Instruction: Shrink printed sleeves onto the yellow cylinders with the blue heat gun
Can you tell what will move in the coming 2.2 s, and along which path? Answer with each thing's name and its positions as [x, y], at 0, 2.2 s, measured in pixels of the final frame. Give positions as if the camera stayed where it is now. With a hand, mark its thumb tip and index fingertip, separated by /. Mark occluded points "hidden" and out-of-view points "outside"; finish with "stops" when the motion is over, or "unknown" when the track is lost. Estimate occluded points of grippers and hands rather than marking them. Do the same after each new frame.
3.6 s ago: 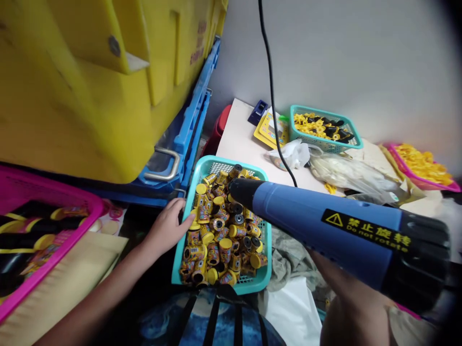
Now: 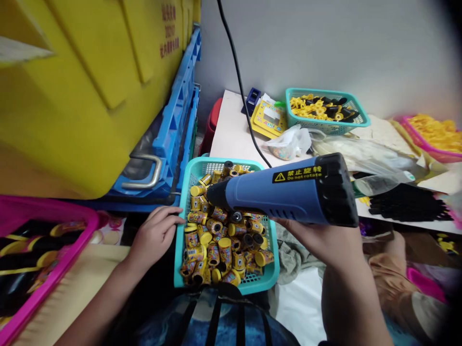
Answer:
left hand: [173, 221]/[183, 224] [199, 215]/[202, 216]

